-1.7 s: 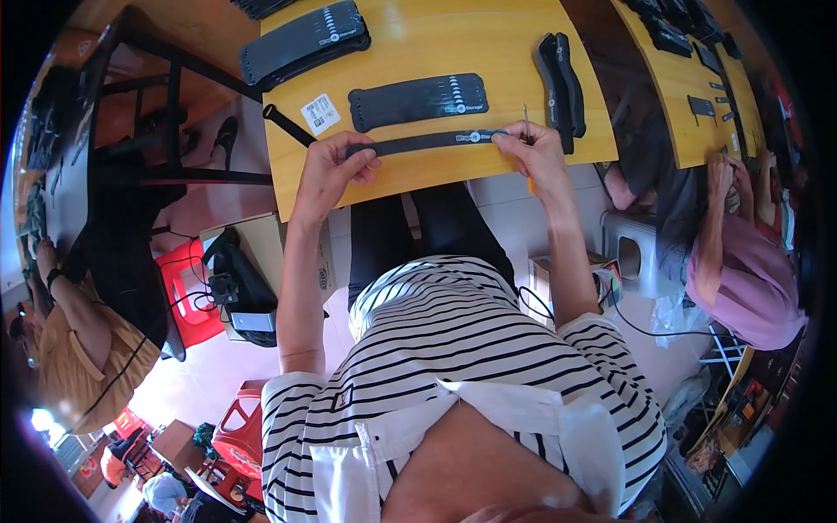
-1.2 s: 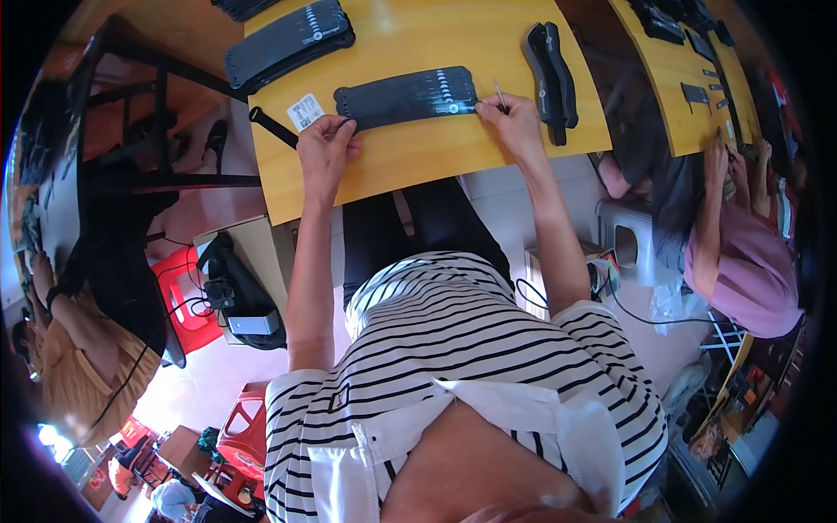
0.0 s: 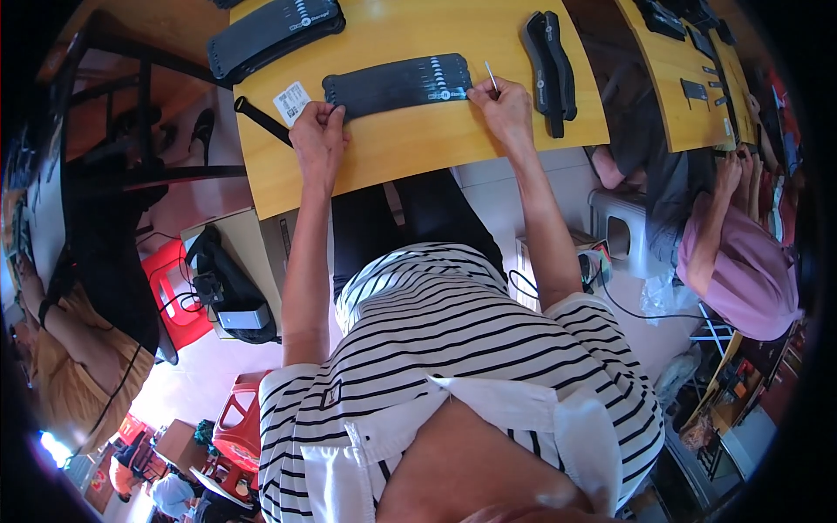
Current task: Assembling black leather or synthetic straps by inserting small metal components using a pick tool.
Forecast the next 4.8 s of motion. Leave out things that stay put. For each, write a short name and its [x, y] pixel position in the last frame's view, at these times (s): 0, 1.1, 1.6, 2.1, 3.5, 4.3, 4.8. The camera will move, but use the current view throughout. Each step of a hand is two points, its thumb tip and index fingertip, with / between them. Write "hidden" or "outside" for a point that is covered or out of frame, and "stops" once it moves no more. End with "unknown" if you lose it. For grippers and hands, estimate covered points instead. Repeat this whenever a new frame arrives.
black strap with white logo: [281, 133] [281, 133] [281, 133] [281, 133] [276, 164] [370, 165] [408, 113]
pick tool with yellow handle: [497, 90] [495, 90] [493, 89] [495, 89] hidden [476, 138] [503, 106]
left hand: [340, 107]/[336, 113] [340, 107]/[331, 113] [339, 109]/[332, 115] [341, 107]/[330, 114] [219, 144]/[213, 141] [307, 164]/[307, 160] [340, 117]/[340, 121]
right hand: [472, 93]/[478, 95] [470, 92]/[478, 95] [471, 93]/[477, 94] [471, 92]/[479, 94] [380, 157]/[387, 129] [444, 150]/[445, 147] [471, 103]/[474, 106]

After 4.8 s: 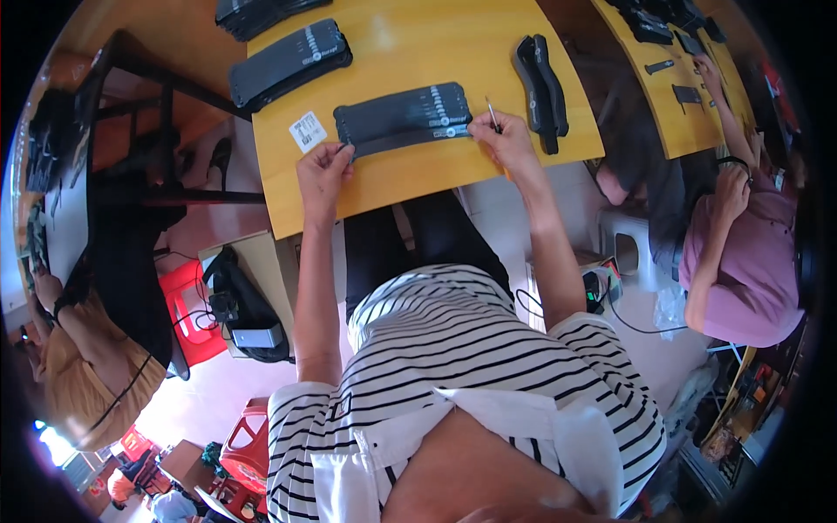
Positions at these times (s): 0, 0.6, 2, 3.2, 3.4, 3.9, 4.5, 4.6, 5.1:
sheet of overlapping black straps: [402, 114] [402, 114] [402, 114] [402, 118] [401, 118] [385, 128] [270, 198] [283, 195] [334, 192]
pick tool with yellow handle: [498, 129] [492, 118] [487, 119] [495, 105] [492, 105] [493, 105] [479, 70] [491, 79] [491, 79]
left hand: [350, 146]/[350, 149] [353, 142]/[348, 147] [350, 143]/[342, 148] [345, 103]/[335, 126] [346, 100]/[341, 122] [285, 145]/[294, 159] [215, 229]/[238, 237] [224, 226]/[247, 234] [272, 195]/[297, 197]
right hand: [469, 129]/[472, 131] [467, 123]/[473, 124] [467, 123]/[472, 124] [492, 111]/[494, 102] [495, 115]/[496, 107] [494, 113]/[497, 106] [482, 84]/[481, 62] [450, 92]/[451, 71] [389, 100]/[380, 135]

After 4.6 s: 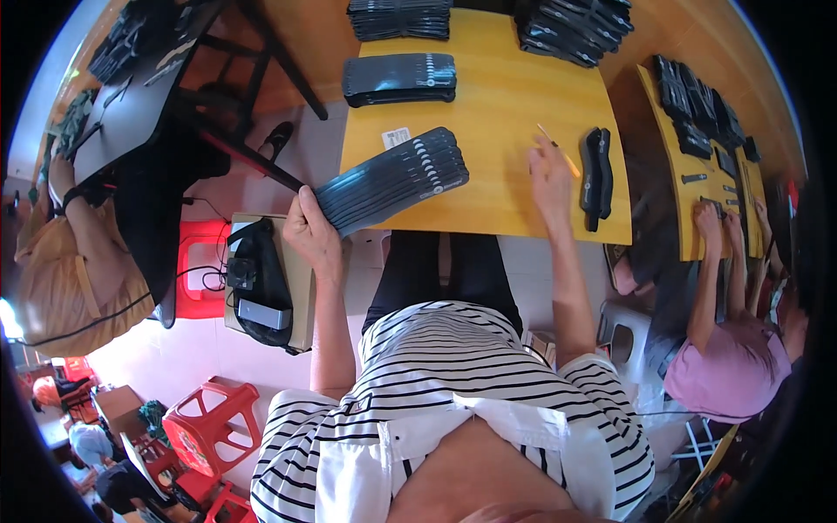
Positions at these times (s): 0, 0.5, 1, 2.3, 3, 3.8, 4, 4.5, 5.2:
sheet of overlapping black straps: [391, 182] [424, 200] [430, 192] [368, 185] [369, 185] [356, 186] [356, 195] [378, 158] [403, 73]
left hand: [305, 189]/[321, 207] [359, 182]/[377, 194] [376, 192]/[383, 187] [396, 202]/[366, 175] [404, 226]/[366, 189] [337, 236]/[348, 208] [326, 246]/[335, 221] [310, 174]/[307, 155] [357, 68]/[344, 67]
right hand: [530, 154]/[534, 138] [492, 142]/[472, 168] [509, 144]/[487, 161] [357, 171]/[352, 150] [356, 176]/[348, 148] [398, 137]/[397, 137] [395, 150]/[391, 151] [440, 141]/[440, 134] [450, 72]/[459, 65]

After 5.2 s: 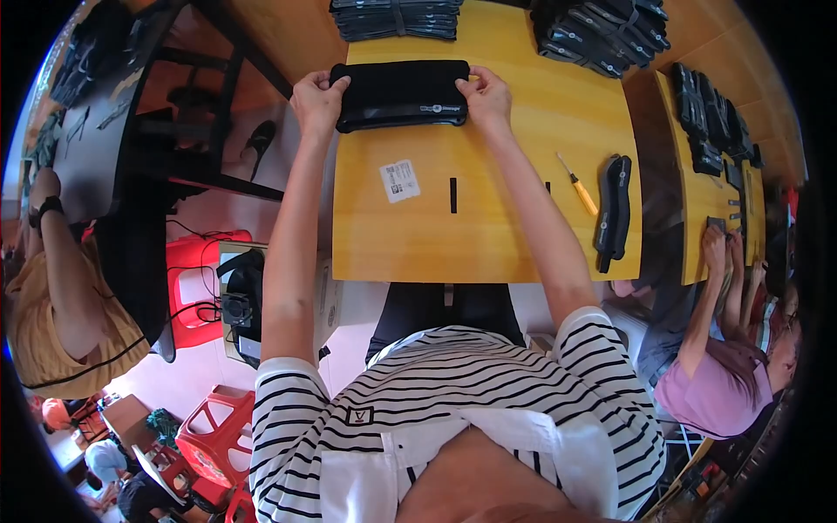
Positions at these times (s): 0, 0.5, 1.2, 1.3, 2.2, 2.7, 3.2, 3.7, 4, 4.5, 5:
bundle of black straps: [608, 213] [608, 213] [608, 213] [608, 213] [608, 213] [609, 214] [612, 212] [572, 291] [458, 246] [463, 254] [505, 265]
bundle of black straps: [623, 209] [623, 209] [623, 209] [623, 209] [616, 202] [621, 213] [631, 217] [638, 257] [651, 233] [611, 195] [619, 211]
left hand: [344, 79]/[328, 77] [339, 68]/[320, 60] [402, 92]/[393, 64] [403, 93]/[395, 64] [497, 186]/[496, 170] [613, 232]/[597, 223] [604, 249]/[600, 229] [507, 300]/[523, 294] [395, 276]/[422, 268] [429, 273]/[446, 273] [457, 294]/[447, 267]
right hand: [456, 81]/[466, 72] [468, 63]/[474, 46] [411, 96]/[414, 66] [414, 95]/[417, 65] [586, 238]/[626, 205] [600, 252]/[614, 224] [623, 246]/[607, 247] [661, 278]/[651, 279] [660, 260]/[650, 260] [606, 229]/[630, 212] [552, 226]/[543, 204]

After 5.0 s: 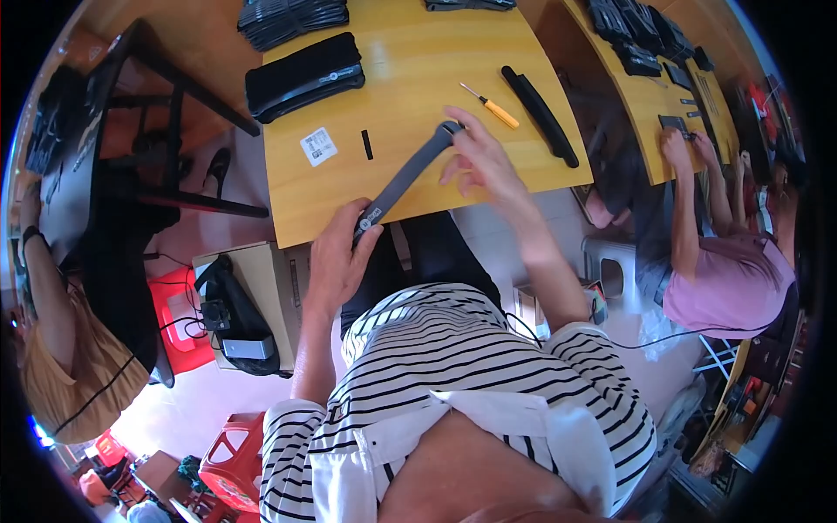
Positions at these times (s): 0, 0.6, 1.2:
pick tool with yellow handle: [493, 107] [485, 101] [481, 141]
bundle of black straps: [404, 178] [364, 203] [293, 202]
left hand: [379, 228]/[366, 206] [366, 235]/[388, 239] [319, 221]/[333, 198]
right hand: [456, 138]/[446, 124] [476, 111]/[480, 95] [479, 138]/[469, 133]

